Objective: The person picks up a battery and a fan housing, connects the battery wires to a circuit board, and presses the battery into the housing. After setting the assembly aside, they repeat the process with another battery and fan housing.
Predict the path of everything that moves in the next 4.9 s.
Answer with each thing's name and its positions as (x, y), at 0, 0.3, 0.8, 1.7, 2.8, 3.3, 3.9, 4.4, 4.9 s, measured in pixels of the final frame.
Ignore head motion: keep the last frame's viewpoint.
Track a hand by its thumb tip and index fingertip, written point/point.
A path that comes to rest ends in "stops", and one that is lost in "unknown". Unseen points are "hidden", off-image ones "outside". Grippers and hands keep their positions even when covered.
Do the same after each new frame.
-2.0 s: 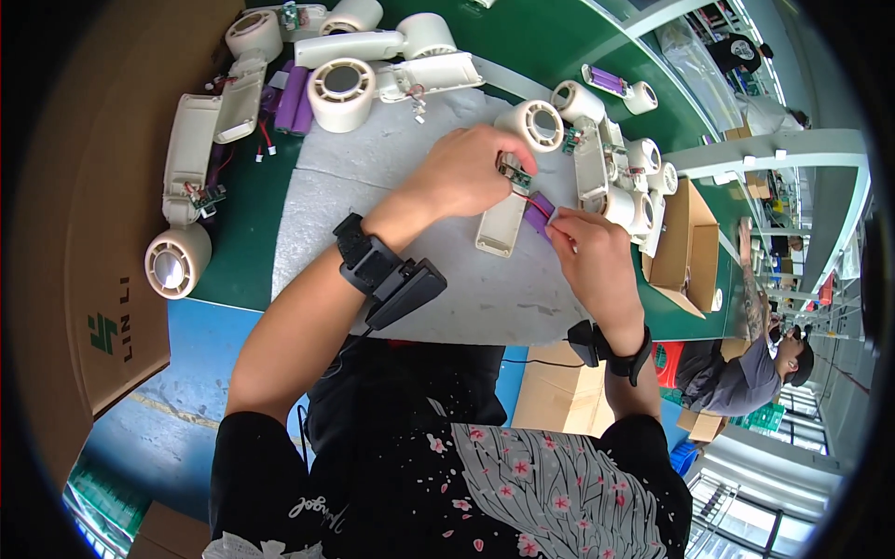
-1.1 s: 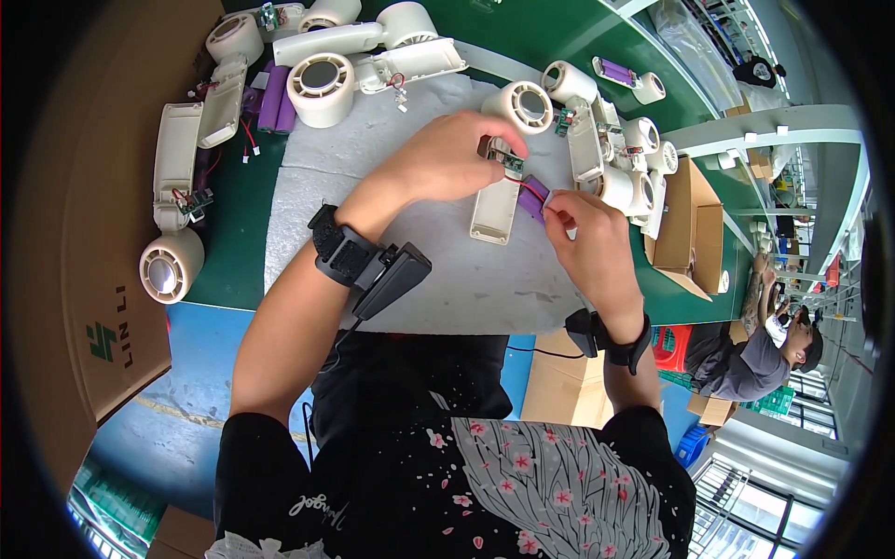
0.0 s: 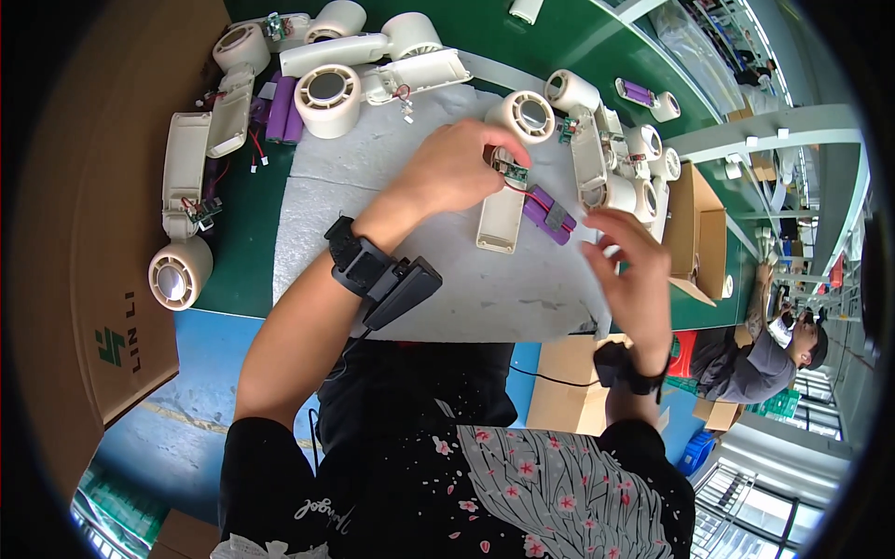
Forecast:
purple battery pack: (548, 214) (555, 211) (547, 251) (552, 228) (518, 221) (515, 218) (509, 219) (511, 213) (511, 222)
left hand: (493, 183)/(519, 171) (502, 183)/(528, 167) (509, 190)/(529, 170) (519, 184)/(529, 168) (516, 175)/(533, 169) (518, 173)/(535, 166) (512, 183)/(529, 171) (509, 201)/(532, 167) (508, 204)/(531, 170)
right hand: (593, 243)/(595, 216) (553, 221)/(557, 186) (557, 256)/(541, 189) (550, 282)/(547, 188) (522, 263)/(525, 205) (518, 259)/(524, 205) (508, 255)/(524, 188) (506, 257)/(524, 178) (504, 257)/(519, 192)

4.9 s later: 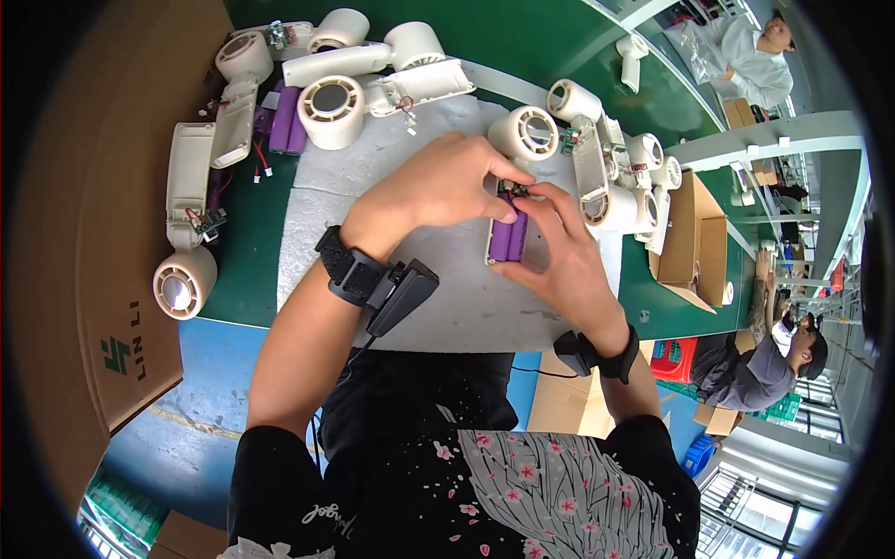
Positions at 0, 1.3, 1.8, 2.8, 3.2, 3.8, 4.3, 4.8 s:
white fan housing with circuit board: (515, 184) outside stops
purple battery pack: (508, 235) (522, 21) stops
white fan housing with circuit board: (380, 98) (380, 98) (546, 192) (520, 227) (505, 239) (502, 255) (521, 207) (528, 223)
purple battery pack: (289, 119) (289, 119) (289, 119) (289, 119) (296, 119) (261, 125) (298, 121) (298, 121)
left hand: (505, 216)/(528, 181) (530, 127)/(523, 130) (557, 170)/(546, 169) (526, 186)/(535, 153) (512, 189)/(530, 160) (497, 206)/(511, 168) (517, 213)/(541, 173) (525, 227)/(549, 184)
right hand: (501, 268)/(516, 204) (487, 117)/(476, 94) (585, 246)/(584, 253) (317, 168)/(284, 132) (303, 159)/(302, 126) (282, 124)/(294, 110) outside outside

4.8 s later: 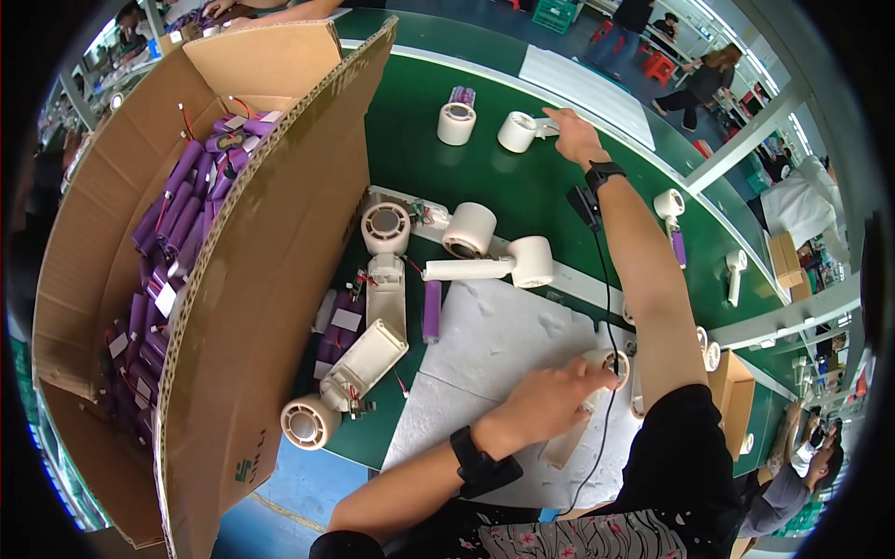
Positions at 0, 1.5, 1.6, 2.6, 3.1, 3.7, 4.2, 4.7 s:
white fan housing with circuit board: (587, 408) (565, 373) (564, 370) (548, 365) stops
purple battery pack: (432, 310) (625, 439) (624, 437) (595, 393) (590, 407) stops
white fan housing with circuit board: (531, 130) (415, 329) stops
left hand: (585, 412)/(610, 382) (570, 392)/(584, 365) (566, 389)/(579, 362) (562, 396)/(553, 383) (555, 396)/(566, 372) (558, 404)/(572, 385) (550, 400)/(566, 393) (551, 394)/(564, 389)
right hand: (560, 133)/(551, 114) (572, 372)/(594, 379) (587, 383)/(605, 392) (575, 386)/(588, 380) (572, 397)/(582, 393) stops

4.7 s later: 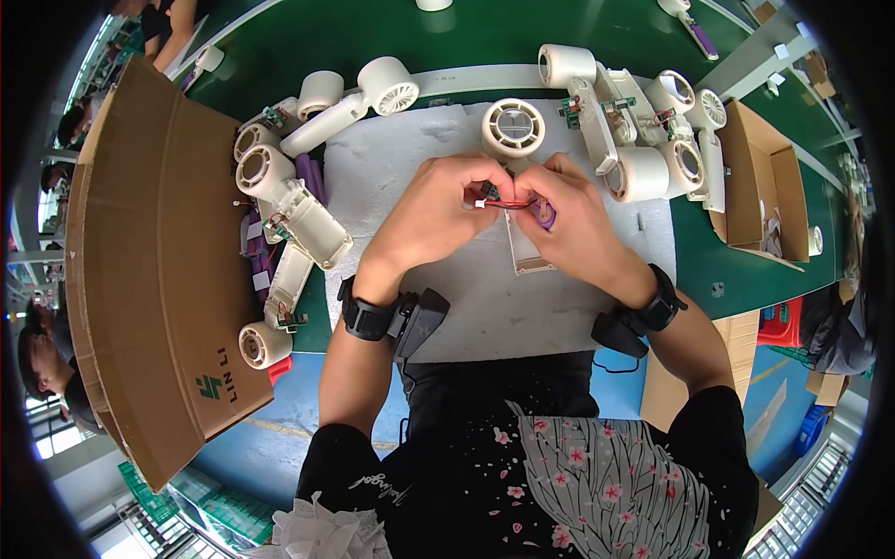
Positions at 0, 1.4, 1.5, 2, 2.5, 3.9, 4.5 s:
purple battery pack: (543, 212) (562, 203) stops
left hand: (491, 211)/(502, 200) (511, 182)/(503, 189) (509, 184)/(500, 188) (500, 204)/(502, 186) (491, 205)/(501, 176) (502, 206)/(495, 183) (497, 201)/(498, 172)
right hand: (522, 208)/(523, 195) (524, 190)/(529, 187) (521, 189)/(528, 189) (522, 189)/(519, 183) (513, 204)/(516, 198) stops

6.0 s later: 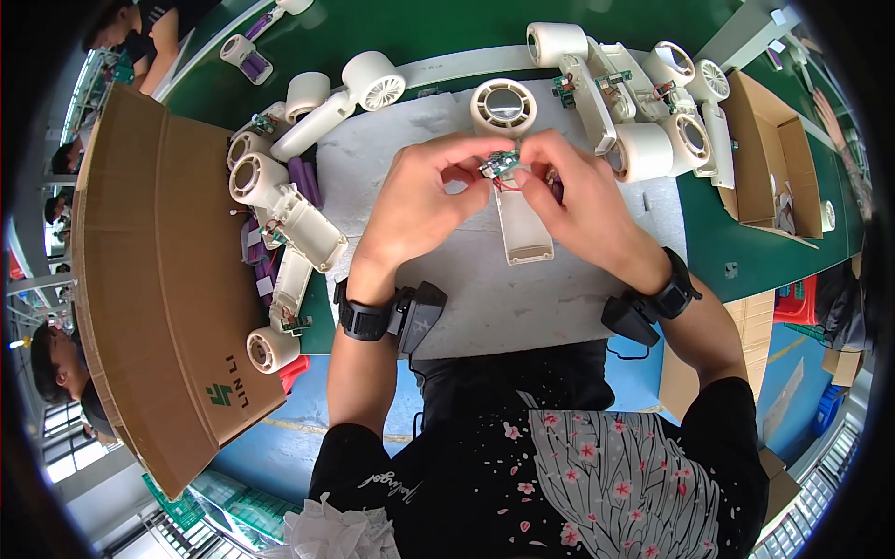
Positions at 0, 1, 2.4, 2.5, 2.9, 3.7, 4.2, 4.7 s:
purple battery pack: (555, 184) (558, 171) (564, 164) (564, 164) (569, 166) (574, 170) stops
left hand: (489, 186)/(507, 149) (497, 174)/(501, 147) (502, 174)/(505, 148) (502, 174)/(505, 147) (504, 177)/(509, 153) (517, 189)/(511, 149) (512, 197)/(515, 153) (510, 190)/(512, 152)
right hand: (516, 180)/(521, 161) (515, 170)/(520, 130) (521, 169)/(521, 137) (521, 168)/(521, 136) (526, 172)/(524, 143) (531, 168)/(537, 150) (529, 176)/(531, 162) (531, 172)/(530, 153)

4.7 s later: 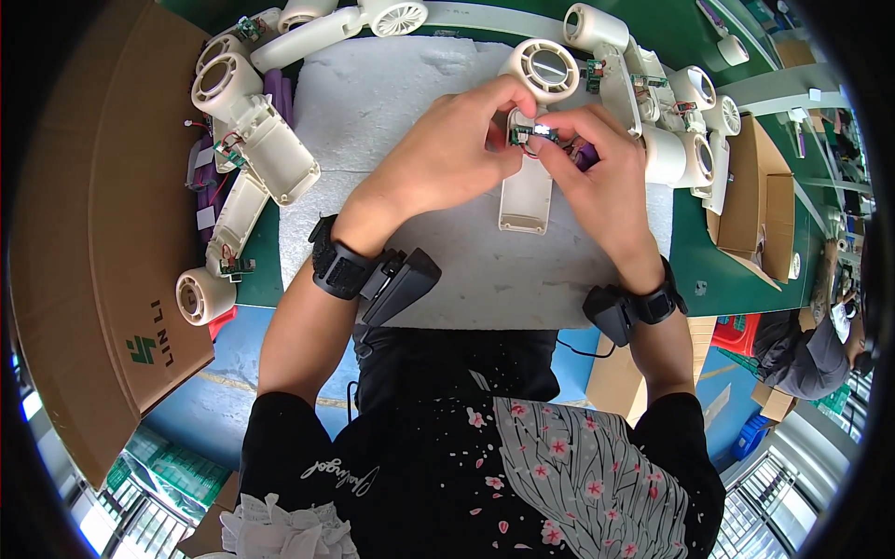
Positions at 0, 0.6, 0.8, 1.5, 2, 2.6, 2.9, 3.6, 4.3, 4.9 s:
purple battery pack: (585, 155) (585, 150) (586, 150) (577, 156) (571, 182) (576, 186) (590, 185) (570, 175) (562, 170) (562, 169)
left hand: (513, 156)/(525, 118) (516, 153)/(524, 118) (514, 149)/(525, 118) (507, 144)/(542, 129) (500, 146)/(535, 122) stops
right hand: (540, 144)/(544, 124) (539, 137)/(548, 117) (540, 137)/(549, 118) (531, 150)/(548, 137) (537, 196)/(537, 108) (567, 223)/(552, 139) (584, 191)/(572, 159) (585, 181)/(592, 167) (582, 184)/(590, 182) (584, 184)/(588, 174)

